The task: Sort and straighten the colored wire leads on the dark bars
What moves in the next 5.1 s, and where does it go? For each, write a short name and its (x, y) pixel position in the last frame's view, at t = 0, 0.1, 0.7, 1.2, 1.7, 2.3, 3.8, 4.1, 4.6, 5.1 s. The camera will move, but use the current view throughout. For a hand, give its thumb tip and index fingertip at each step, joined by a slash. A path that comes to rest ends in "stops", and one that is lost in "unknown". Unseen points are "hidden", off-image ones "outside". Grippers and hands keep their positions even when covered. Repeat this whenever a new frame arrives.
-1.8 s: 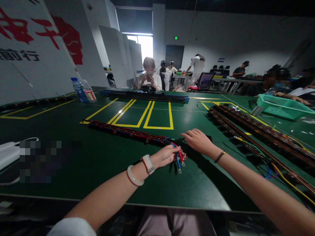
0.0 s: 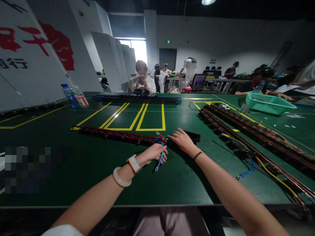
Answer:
small black plastic box: (193, 138) (193, 138) (193, 138) (193, 138) (193, 138) (195, 141) (187, 147) (181, 127) (189, 134) (186, 136)
left hand: (169, 146)/(167, 153) (168, 147)/(165, 154) (168, 145)/(161, 154) (160, 147)/(160, 151) (163, 145)/(160, 152) (165, 146)/(166, 150) (168, 149)/(169, 151) (168, 148)/(167, 150) (167, 149)/(167, 150) (168, 150)/(168, 153)
right hand: (175, 140)/(168, 137) (176, 140)/(168, 138) (176, 140)/(168, 136) (161, 152)/(159, 135) (179, 137)/(176, 130) (178, 148)/(177, 137) (177, 140)/(173, 140) (170, 134)/(167, 134) (176, 142)/(168, 139) (172, 140)/(170, 140)

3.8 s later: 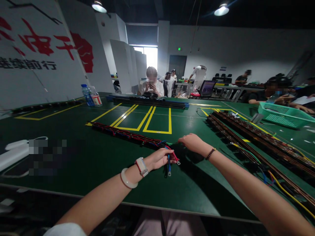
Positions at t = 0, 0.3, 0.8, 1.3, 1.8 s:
small black plastic box: (193, 152) (188, 131) (196, 139) (193, 140) (193, 140)
right hand: (183, 144)/(179, 144) (177, 137)/(173, 138) (182, 146)/(175, 142) (178, 143)/(176, 143) (153, 136)/(156, 137)

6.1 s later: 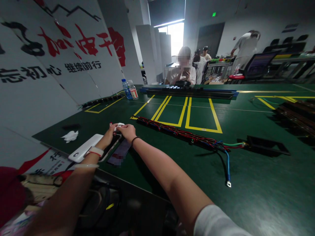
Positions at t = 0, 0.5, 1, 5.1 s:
white earbud case: (119, 126) (112, 126) hidden (119, 129)
white earbud: hidden (133, 120) (147, 134) hidden
left hand: (112, 121)/(122, 126) (109, 121)/(114, 125) (126, 127)/(121, 123) unknown
right hand: (116, 129)/(120, 130) (132, 121)/(135, 121) (147, 135)/(149, 134) (226, 179)/(220, 176)

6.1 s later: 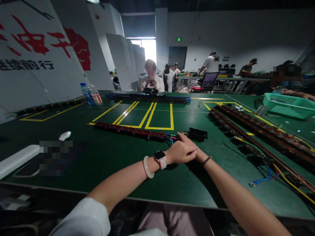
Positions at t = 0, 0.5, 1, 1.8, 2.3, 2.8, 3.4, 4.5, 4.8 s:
dark bar with red wires and blue lead: (132, 132) (132, 132) (131, 131) (129, 131) (128, 131) stops
small black plastic box: (197, 134) (197, 134) (197, 134) (197, 134) (197, 134) (195, 144) hidden (197, 135) (197, 135)
left hand: (196, 154)/(193, 158) (181, 141)/(178, 152) (176, 139)/(176, 146) (175, 139)/(179, 139) (176, 137)/(178, 140) (174, 138)/(179, 140) (176, 139)/(174, 142) (175, 141)/(177, 142) (176, 141)/(178, 142)

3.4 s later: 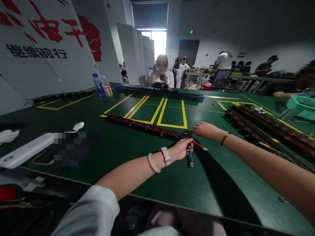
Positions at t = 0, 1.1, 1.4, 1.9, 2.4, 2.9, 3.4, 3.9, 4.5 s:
dark bar with red wires and blue lead: (144, 127) (144, 125) (145, 126) (147, 125) (149, 126) (141, 125) (144, 115) (150, 106) (154, 107)
small black plastic box: hidden (220, 136) (220, 136) (220, 136) (220, 136) (220, 136) (206, 124) (201, 109) (203, 109)
left hand: (193, 139)/(193, 142) (192, 141)/(196, 143) (194, 141)/(196, 142) (191, 141)/(194, 145) (194, 139)/(189, 147) (153, 117)/(154, 119) (152, 120)/(153, 115) (153, 121)/(154, 116) (155, 122)/(156, 117)
right hand: (197, 133)/(192, 133) (186, 124)/(187, 127) (177, 126)/(178, 127) (204, 139)/(201, 137) (200, 141)/(195, 138) (171, 138)/(175, 129) (172, 119)/(176, 117) (174, 108)/(176, 107) (214, 129)/(217, 122)

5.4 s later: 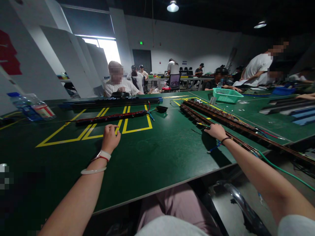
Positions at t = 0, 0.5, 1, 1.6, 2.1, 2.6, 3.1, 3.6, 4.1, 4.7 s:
dark bar with yellow, green and blue leads: (198, 122) (185, 116) (113, 135) (105, 139) (104, 139) (105, 139) (105, 140) (104, 143) stops
left hand: (119, 132)/(119, 128) (120, 131)/(119, 125) (123, 131)/(122, 124) (118, 129)/(124, 127) (124, 130)/(133, 127) (134, 131)/(138, 132) (138, 137)/(137, 134) (135, 141)/(134, 138) stops
right hand: (205, 130)/(211, 130) (194, 128)/(197, 127) (139, 137)/(140, 132) (140, 129)/(142, 129) (139, 142)/(134, 136) (155, 128)/(153, 125) (154, 136)/(153, 133) (151, 145)/(153, 144) stops

